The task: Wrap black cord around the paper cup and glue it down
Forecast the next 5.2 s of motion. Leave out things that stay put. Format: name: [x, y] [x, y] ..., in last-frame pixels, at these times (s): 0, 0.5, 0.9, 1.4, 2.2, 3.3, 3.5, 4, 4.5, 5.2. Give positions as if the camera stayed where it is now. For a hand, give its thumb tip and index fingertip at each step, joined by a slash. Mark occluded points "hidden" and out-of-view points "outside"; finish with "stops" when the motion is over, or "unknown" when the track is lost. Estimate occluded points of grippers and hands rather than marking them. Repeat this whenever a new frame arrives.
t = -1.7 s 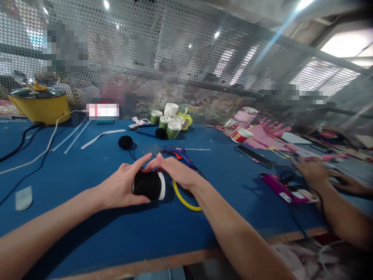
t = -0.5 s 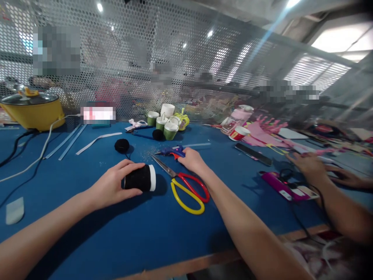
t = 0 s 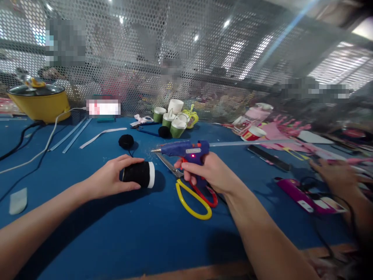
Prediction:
blue hot glue gun: [186, 152] [183, 169] [183, 174] [182, 174] [184, 172] [183, 172] [183, 176] [182, 182] [183, 181] [181, 169]
left hand: [140, 184]/[144, 161] [139, 184]/[142, 162] [138, 185]/[143, 162] [137, 187]/[145, 164] [132, 190]/[146, 169] [134, 191]/[146, 168] [135, 190]/[146, 166] [137, 188]/[145, 163] [136, 189]/[145, 163] [135, 191]/[146, 168]
right hand: [179, 164]/[178, 165] [181, 180]/[190, 188] [179, 182]/[186, 188] [181, 181]/[187, 189] [184, 181]/[192, 191] [182, 179]/[190, 190] [183, 183]/[190, 194] [182, 187]/[186, 196] [182, 186]/[190, 196] [181, 176]/[190, 186]

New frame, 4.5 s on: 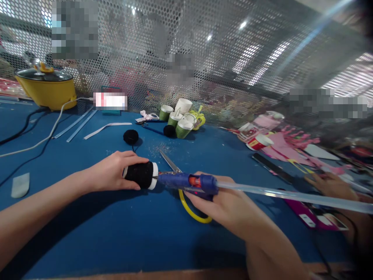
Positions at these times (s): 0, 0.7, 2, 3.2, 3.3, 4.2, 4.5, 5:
paper cup wrapped in black cord: [142, 174] [142, 178] [142, 175] [143, 172] [145, 173] [150, 181] [149, 182] [147, 186]
blue hot glue gun: [191, 183] [188, 171] [188, 184] [189, 146] [189, 146] [191, 155] stops
left hand: [138, 185]/[149, 161] [137, 187]/[150, 166] [138, 185]/[149, 161] [139, 183]/[151, 153] [139, 183]/[152, 151] [143, 192]/[158, 152] [146, 197]/[153, 165] [146, 201]/[151, 171]
right hand: [186, 188]/[194, 199] [186, 178]/[194, 188] [188, 189]/[192, 198] [185, 153]/[189, 157] [185, 150]/[187, 158] [152, 158]/[153, 161] [166, 152]/[162, 157] [166, 151]/[168, 156]

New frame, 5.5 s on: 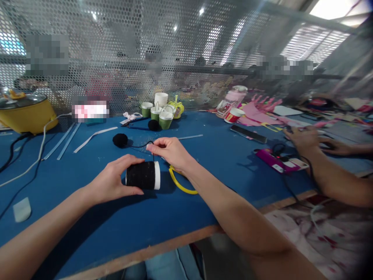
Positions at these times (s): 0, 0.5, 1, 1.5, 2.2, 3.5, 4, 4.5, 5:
paper cup wrapped in black cord: [143, 175] [144, 172] [144, 171] [139, 162] [141, 170] [140, 173] [135, 169] [134, 167] [133, 166]
blue hot glue gun: [172, 141] [172, 141] [172, 141] [172, 141] [172, 141] [170, 143] [174, 140] [176, 157] [174, 160]
left hand: [143, 191]/[145, 162] [143, 186]/[145, 160] [144, 184]/[145, 160] [140, 173]/[139, 151] [143, 182]/[141, 157] [140, 183]/[143, 161] [136, 179]/[140, 157] [135, 176]/[137, 155] [135, 176]/[137, 154]
right hand: [145, 146]/[150, 151] [143, 150]/[151, 154] [142, 152]/[150, 156] [147, 145]/[154, 156] [150, 141]/[145, 151] [175, 151]/[175, 149] [171, 150]/[175, 152] [172, 164]/[174, 168] [171, 164]/[177, 171]

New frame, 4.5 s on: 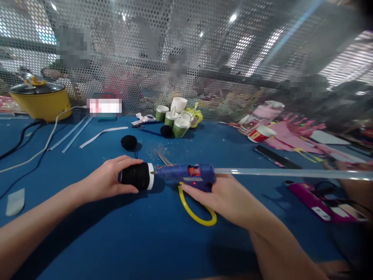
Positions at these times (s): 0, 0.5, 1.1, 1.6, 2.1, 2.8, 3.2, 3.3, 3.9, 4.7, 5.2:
blue hot glue gun: [189, 174] [186, 178] [186, 181] [187, 178] [188, 179] [187, 176] [183, 171] [185, 172] [187, 178] [186, 182] [187, 181]
right hand: [184, 184]/[185, 189] [183, 183]/[189, 193] [184, 187]/[189, 194] [183, 184]/[186, 191] [183, 185]/[188, 192] [184, 181]/[186, 191] [182, 179]/[191, 190] [184, 180]/[191, 191] [183, 182]/[188, 192] [184, 189]/[190, 197] [185, 186]/[193, 198]

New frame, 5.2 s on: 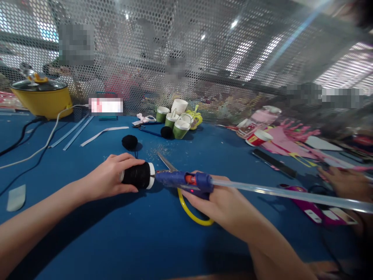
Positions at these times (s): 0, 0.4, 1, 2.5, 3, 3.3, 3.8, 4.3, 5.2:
paper cup wrapped in black cord: [139, 175] [140, 178] [146, 181] [150, 194] [145, 188] [146, 193] [149, 189] [151, 187] [152, 186]
blue hot glue gun: [186, 181] [184, 170] [181, 150] [178, 153] stops
left hand: [135, 186]/[144, 163] [133, 187]/[147, 167] [140, 188]/[154, 173] [145, 203]/[156, 167] [144, 199]/[143, 175] [144, 204]/[144, 180] [144, 204]/[147, 175] [145, 203]/[149, 174] [147, 203]/[151, 175]
right hand: [184, 186]/[192, 198] [182, 179]/[188, 189] [178, 153]/[182, 163] [149, 173]/[154, 171] [166, 150]/[169, 156] [164, 152]/[167, 158] [160, 156]/[163, 161] [157, 160]/[161, 164] [153, 163]/[160, 167]

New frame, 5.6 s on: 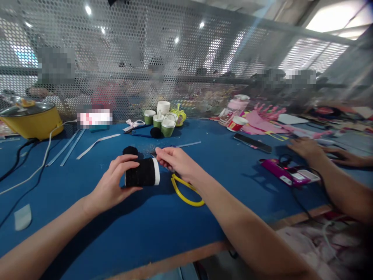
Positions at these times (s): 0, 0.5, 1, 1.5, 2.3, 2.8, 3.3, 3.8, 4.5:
paper cup wrapped in black cord: [142, 173] [141, 174] [147, 185] [149, 190] [150, 188] [143, 184] [139, 179] [133, 174] [132, 174]
blue hot glue gun: [169, 150] [169, 150] [169, 150] [169, 150] [169, 150] [169, 150] [170, 145] [173, 152] [171, 165]
ball of black cord: [130, 152] [130, 152] [130, 152] [130, 152] [139, 131] [142, 127] stops
left hand: [141, 183]/[140, 167] [141, 185]/[137, 163] [144, 197]/[146, 173] [146, 204]/[153, 174] [147, 202]/[152, 174] [144, 196]/[148, 170] [137, 189]/[142, 165] [132, 183]/[135, 162] [131, 182]/[135, 162]
right hand: [153, 150]/[158, 162] [149, 162]/[154, 169] [149, 154]/[145, 168] [132, 141]/[131, 160] [142, 122]/[142, 130] [164, 148]/[168, 150] [176, 155]/[174, 149] [168, 165]/[169, 168] [169, 172]/[174, 178]

